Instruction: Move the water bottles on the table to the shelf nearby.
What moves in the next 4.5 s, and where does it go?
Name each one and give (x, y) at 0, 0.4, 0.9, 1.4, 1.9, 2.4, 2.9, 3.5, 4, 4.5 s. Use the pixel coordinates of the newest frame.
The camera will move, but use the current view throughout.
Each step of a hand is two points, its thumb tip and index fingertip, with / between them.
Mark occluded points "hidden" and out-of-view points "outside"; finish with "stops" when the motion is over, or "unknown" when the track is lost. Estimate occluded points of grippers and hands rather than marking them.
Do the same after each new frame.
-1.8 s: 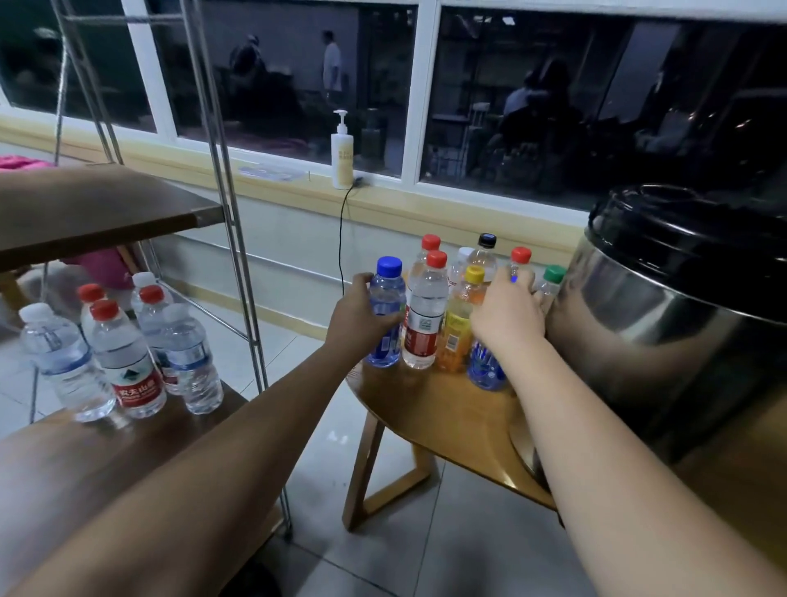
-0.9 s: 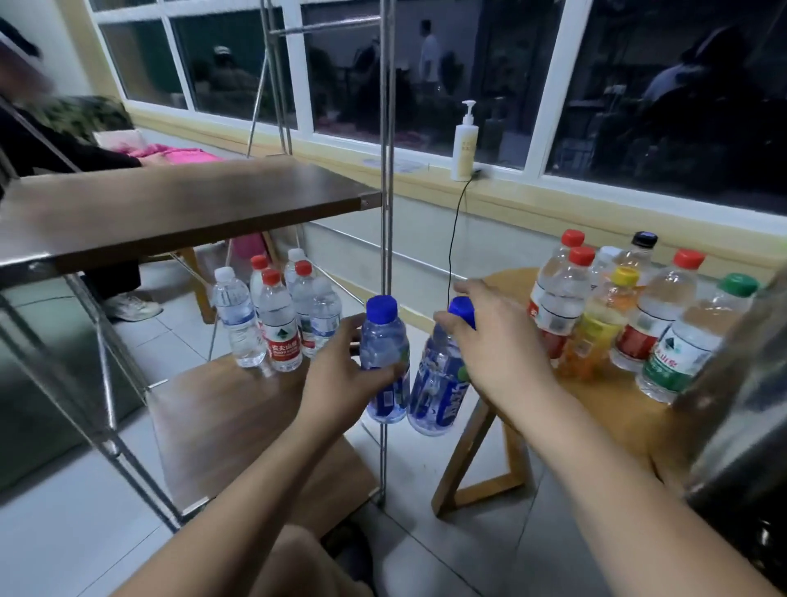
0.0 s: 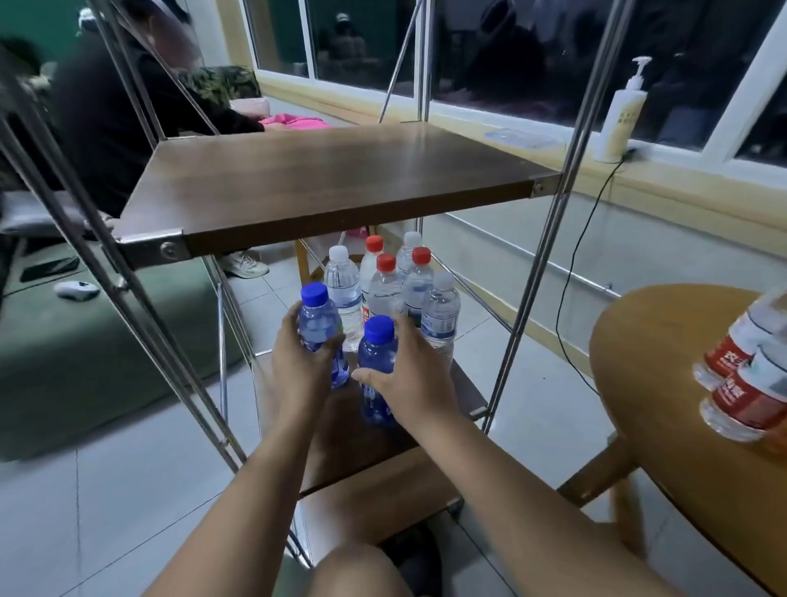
blue drink bottle with blue cap: (322, 335) (308, 312) (314, 322) stops
blue drink bottle with blue cap: (378, 372) (363, 343) (332, 346) (271, 337) (270, 334) (277, 339) stops
red-capped water bottle: (750, 391) (750, 391) (750, 391) (750, 391) (750, 391) (750, 391) (750, 391) (750, 391) outside (684, 374)
yellow-capped orange drink bottle: outside outside outside outside outside outside outside outside outside (750, 411)
left hand: (341, 338)/(303, 302) (327, 314)/(280, 297) (364, 371)/(314, 336) (294, 351)/(248, 333) (324, 354)/(316, 366) (322, 348)/(322, 360) (532, 356)/(525, 360) outside/(720, 353) outside/(762, 373) (701, 421)/(654, 366)
right hand: (352, 372)/(386, 320) (342, 344)/(377, 307) (340, 349)/(357, 346) (370, 392)/(377, 384) (407, 402)/(413, 384) (434, 396)/(439, 378) (780, 315)/(773, 299) outside outside outside

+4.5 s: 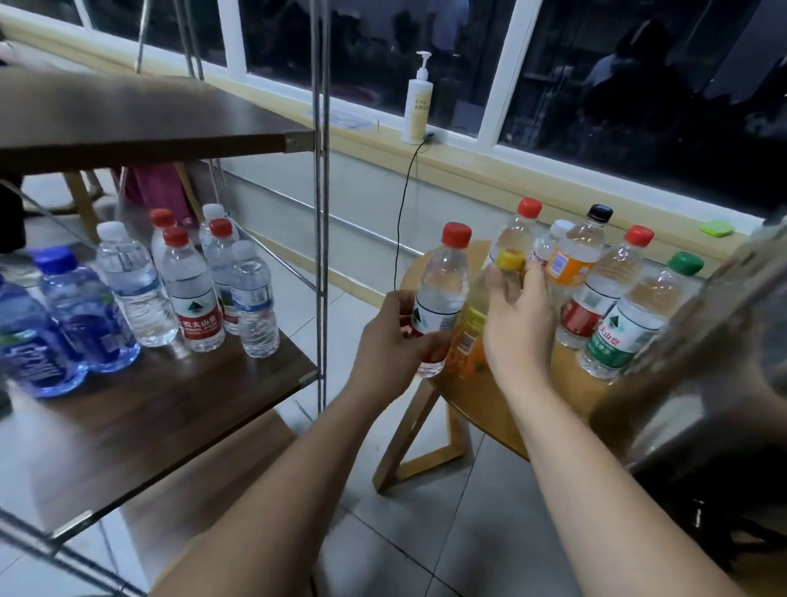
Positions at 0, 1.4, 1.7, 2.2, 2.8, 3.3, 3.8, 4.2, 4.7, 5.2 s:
red-capped water bottle: (439, 302) (129, 306) (125, 300) stops
yellow-capped orange drink bottle: (480, 320) (185, 322) (190, 311) stops
red-capped water bottle: (513, 244) (513, 244) (513, 244) (513, 244) (505, 253) (484, 280) (283, 329) (111, 353) (73, 325) (22, 298)
black-capped bottle with orange label: (575, 259) (575, 259) (575, 259) (575, 259) (553, 276) (530, 280) (334, 336) (152, 368) (111, 332) (126, 312)
left hand: (450, 334)/(422, 300) (164, 333)/(117, 317) (185, 321)/(159, 312) (397, 293)/(386, 280) (520, 276)/(484, 230) (498, 306)/(472, 285) (312, 356)/(280, 323) (157, 365)/(113, 356) (99, 345)/(63, 340) (136, 321)/(108, 325)
right hand: (498, 262)/(498, 271) (197, 294)/(191, 257) (216, 304)/(210, 281) (462, 228)/(461, 218) (558, 229)/(583, 205) (519, 232)/(542, 228) (328, 263)/(357, 255) (144, 310)/(172, 285) (90, 286)/(113, 269) (159, 312)/(153, 257)

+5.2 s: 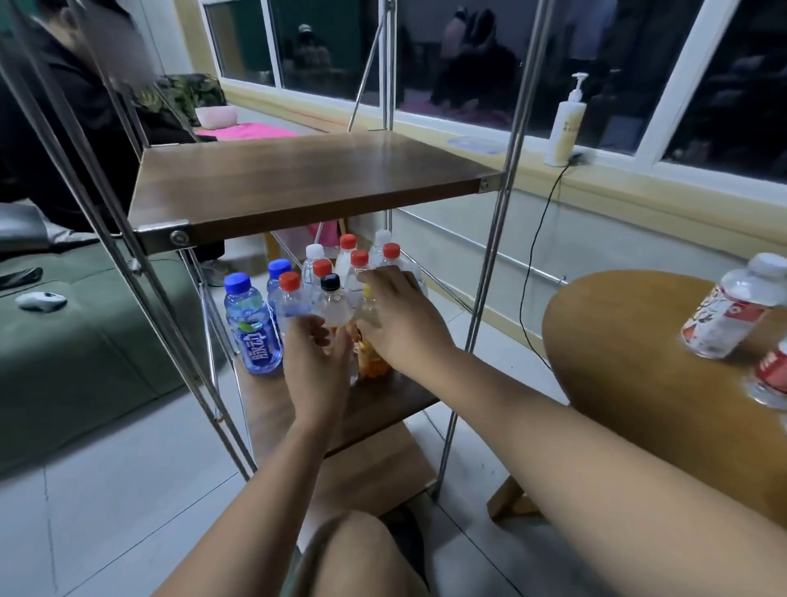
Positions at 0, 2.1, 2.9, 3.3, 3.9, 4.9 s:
red-capped water bottle: (771, 373) (761, 340) (339, 383) (276, 351) (255, 334) (255, 334)
green-capped water bottle: hidden outside (385, 389) (311, 373) (295, 359) (292, 343)
left hand: (344, 325)/(326, 326) (769, 306)/(777, 277) (350, 339)/(343, 313) (282, 320)/(273, 297) (325, 381)/(255, 359) (332, 369)/(269, 356)
right hand: (363, 320)/(362, 276) outside (391, 346)/(402, 333) (313, 325)/(309, 313) (304, 340)/(287, 297) (427, 338)/(414, 317)

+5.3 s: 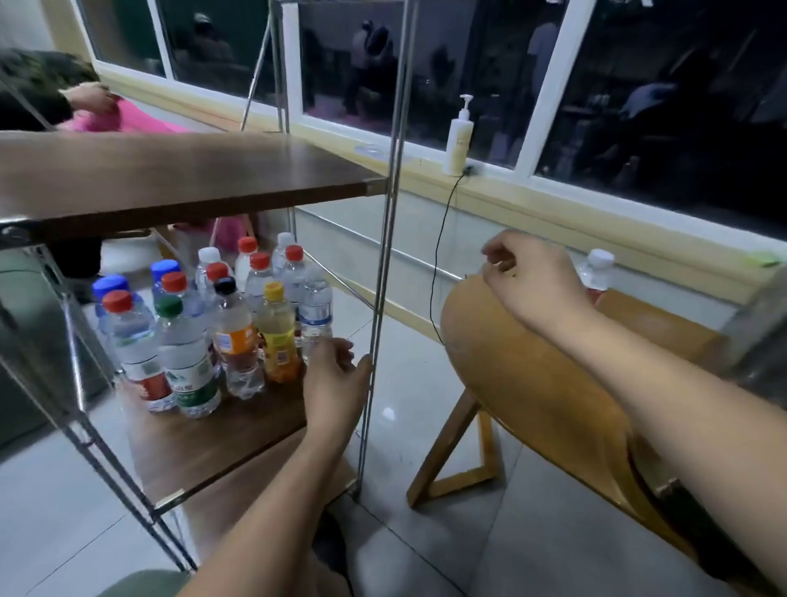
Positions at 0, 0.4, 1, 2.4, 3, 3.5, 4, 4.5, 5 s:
green-capped water bottle: (184, 358) (184, 358) (184, 358) (184, 358) (191, 358) (203, 362) (207, 355) stops
white-capped bottle with red and white label: (592, 278) (580, 300) (578, 299) (183, 390) (133, 387) (135, 375) (112, 395) (176, 430) hidden
left hand: (366, 357)/(353, 349) (399, 389)/(396, 385) (388, 392)/(386, 389) (229, 396)/(189, 366) (180, 396)/(125, 365) (186, 372)/(127, 341) (227, 358)/(182, 334) (543, 334)/(514, 302) outside
right hand: (489, 267)/(482, 256) (584, 266)/(600, 242) (583, 274)/(601, 259) (173, 379)/(187, 352) (184, 319)/(181, 319) (201, 324)/(172, 307) (245, 323)/(231, 284) (559, 330)/(551, 273) outside

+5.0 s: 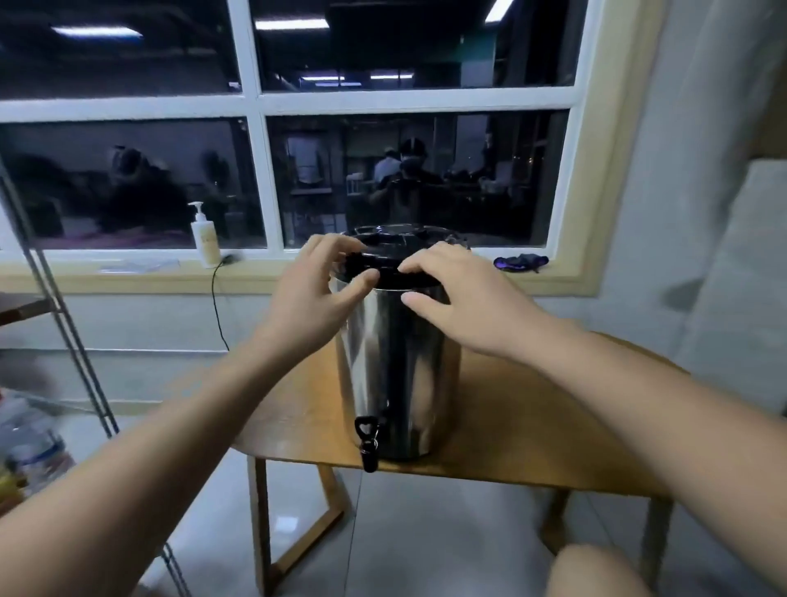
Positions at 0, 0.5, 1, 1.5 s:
left hand: (375, 271)/(365, 253) (402, 217)/(409, 216) (397, 216)/(406, 210) (398, 215)/(403, 208)
right hand: (406, 296)/(402, 274) (407, 212)/(402, 215) (404, 216)/(404, 208) (405, 215)/(410, 215)

